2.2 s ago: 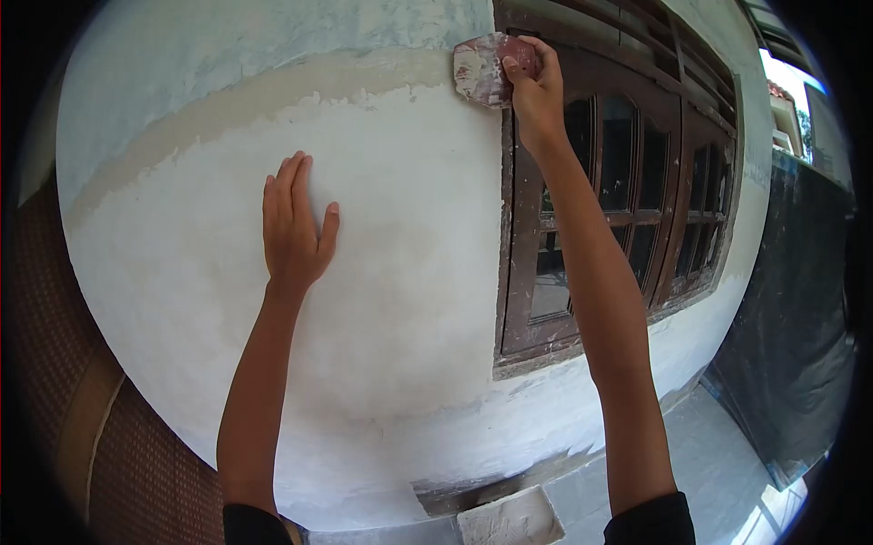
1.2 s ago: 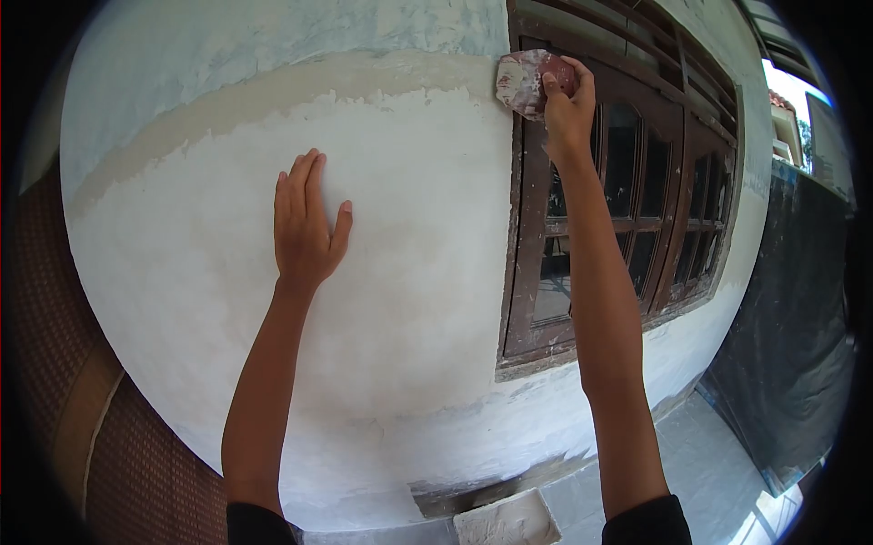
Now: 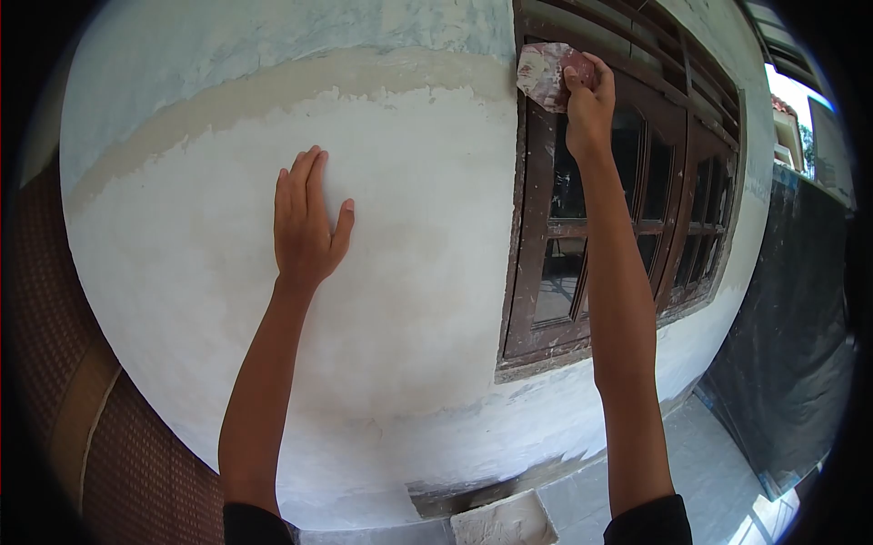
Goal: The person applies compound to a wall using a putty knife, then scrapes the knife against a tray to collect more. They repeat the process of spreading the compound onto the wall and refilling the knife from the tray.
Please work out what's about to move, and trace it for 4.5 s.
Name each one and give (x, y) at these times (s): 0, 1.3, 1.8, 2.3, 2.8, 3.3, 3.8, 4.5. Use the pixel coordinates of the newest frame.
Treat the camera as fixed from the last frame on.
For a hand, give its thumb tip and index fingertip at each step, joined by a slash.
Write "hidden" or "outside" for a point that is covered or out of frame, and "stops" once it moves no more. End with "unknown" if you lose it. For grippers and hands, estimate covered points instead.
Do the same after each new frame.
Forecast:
red plastic putty knife: (552, 76) (518, 82) (517, 88) (575, 272) (545, 475) (522, 527) (508, 515) (503, 514)
left hand: (342, 199)/(323, 151) (342, 200)/(325, 155) (340, 200)/(320, 155) (378, 279)/(370, 239) (447, 479)/(448, 465) outside/(450, 537) (463, 543)/(455, 533) (461, 543)/(454, 532)
right hand: (565, 68)/(579, 55) (531, 72)/(544, 55) (528, 78)/(542, 64) (592, 266)/(595, 253) (555, 471)/(554, 465) (524, 524)/(530, 520) (513, 515)/(508, 512) (510, 514)/(503, 511)

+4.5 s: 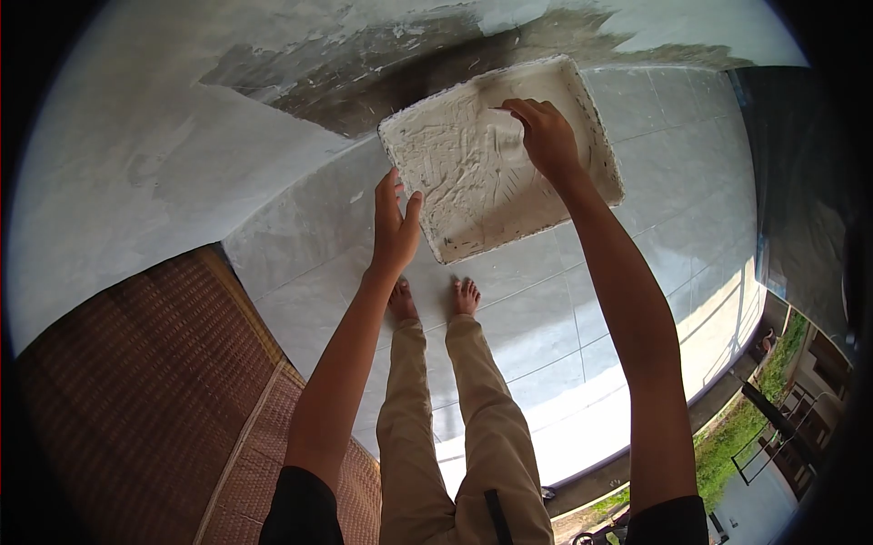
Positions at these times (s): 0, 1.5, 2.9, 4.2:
red plastic putty knife: (506, 113) (521, 168) (522, 204) (520, 196)
right hand: (521, 115)/(505, 105) (540, 170)/(531, 164) (517, 199)/(504, 190) (513, 191)/(506, 177)

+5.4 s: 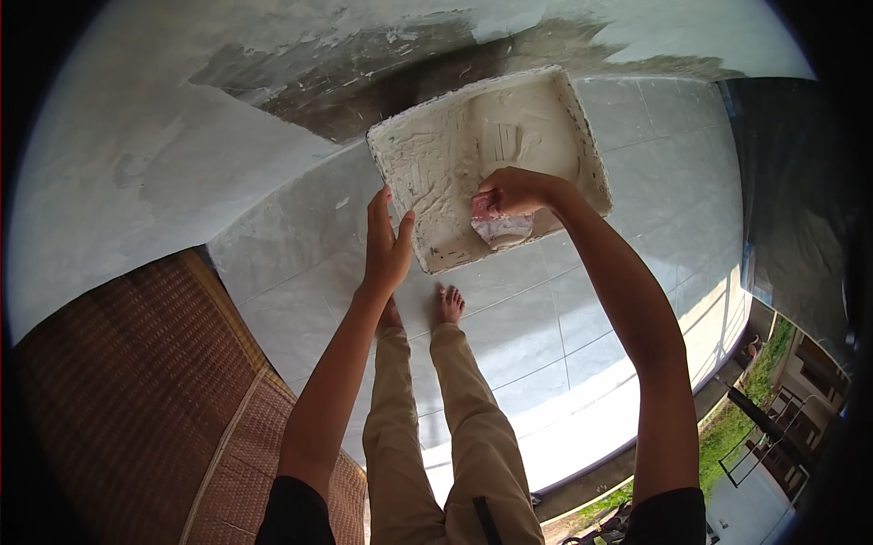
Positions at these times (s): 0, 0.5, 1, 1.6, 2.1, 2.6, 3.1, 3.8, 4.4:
red plastic putty knife: (499, 221) (507, 213) (502, 221) (522, 177) (743, 14) hidden hidden hidden hidden
right hand: (495, 216)/(486, 206) (503, 208)/(493, 197) (500, 214)/(488, 204) (537, 163)/(518, 145) unknown

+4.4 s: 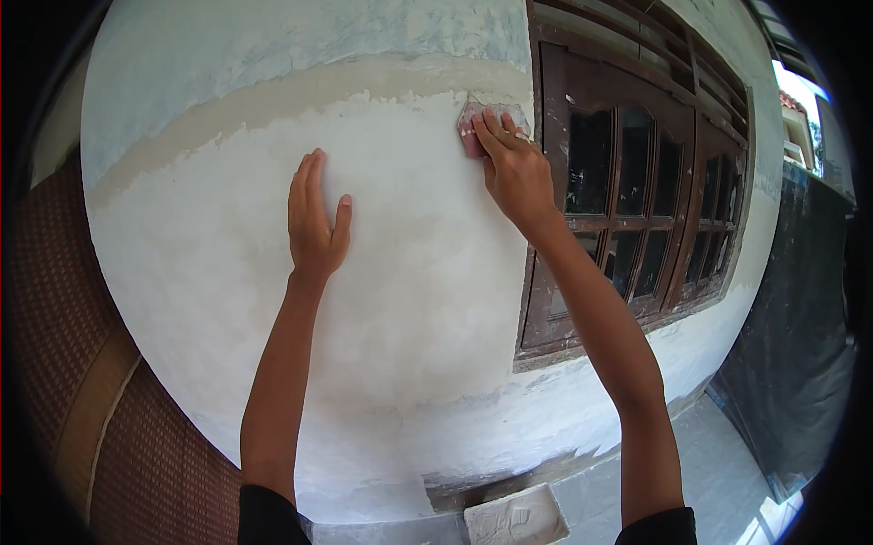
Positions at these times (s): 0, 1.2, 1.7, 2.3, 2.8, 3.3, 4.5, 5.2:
red plastic putty knife: (486, 129) (496, 198) (538, 133) (502, 114) (557, 122) (557, 126) (533, 106) (561, 112)
right hand: (493, 149)/(479, 121) (509, 224)/(488, 201) (547, 127)/(556, 108) (510, 103)/(524, 83) (562, 112)/(576, 98) (562, 114)/(576, 99) (542, 97)/(554, 79) (568, 102)/(581, 90)

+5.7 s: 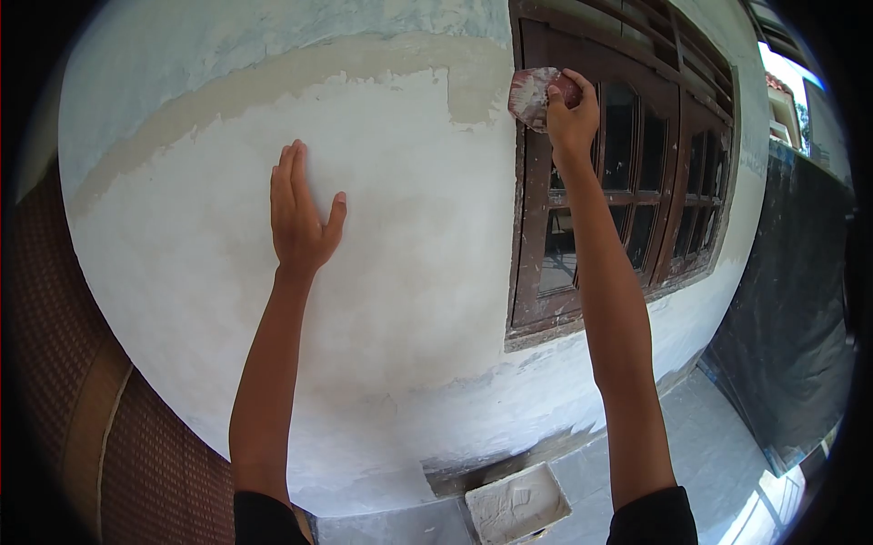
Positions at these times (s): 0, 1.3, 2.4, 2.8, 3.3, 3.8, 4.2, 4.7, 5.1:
red plastic putty knife: (540, 98) (518, 99) (513, 101) (516, 100) (488, 87) (485, 76) (490, 74) (501, 77) (529, 90)
right hand: (547, 85)/(560, 71) (527, 85)/(537, 72) (529, 88)/(539, 75) (533, 87)/(543, 75) (502, 75)/(518, 62) (500, 64)/(516, 51) (512, 63)/(525, 51) (516, 66)/(529, 54) (539, 79)/(549, 69)

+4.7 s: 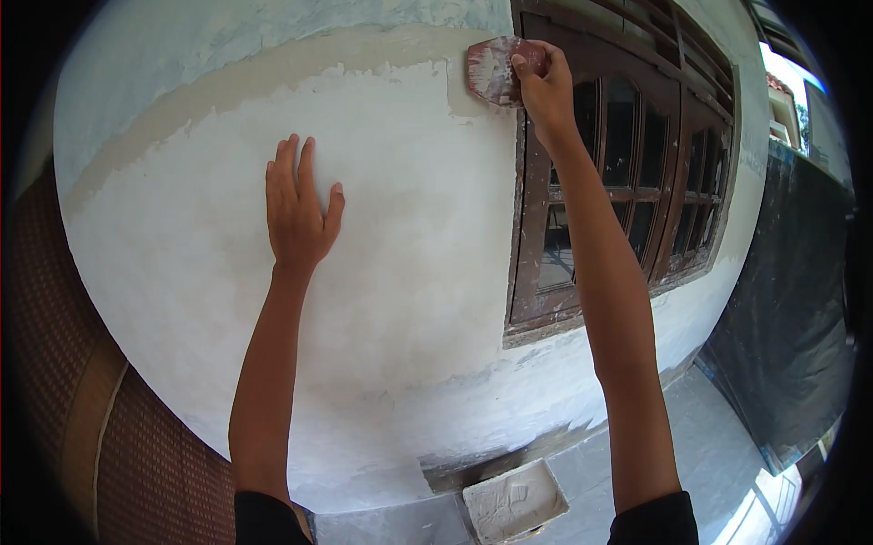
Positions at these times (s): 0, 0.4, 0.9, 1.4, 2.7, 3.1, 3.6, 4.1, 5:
red plastic putty knife: (502, 71) (530, 84) (492, 77) (508, 85) (525, 100) (484, 68) (556, 90) (552, 86) (524, 69)
right hand: (518, 60)/(530, 48) (541, 73)/(551, 63) (511, 65)/(523, 52) (525, 73)/(538, 60) (540, 90)/(552, 77) (499, 54)/(511, 40) (562, 73)/(575, 66) (556, 67)/(569, 62) (536, 58)/(548, 49)

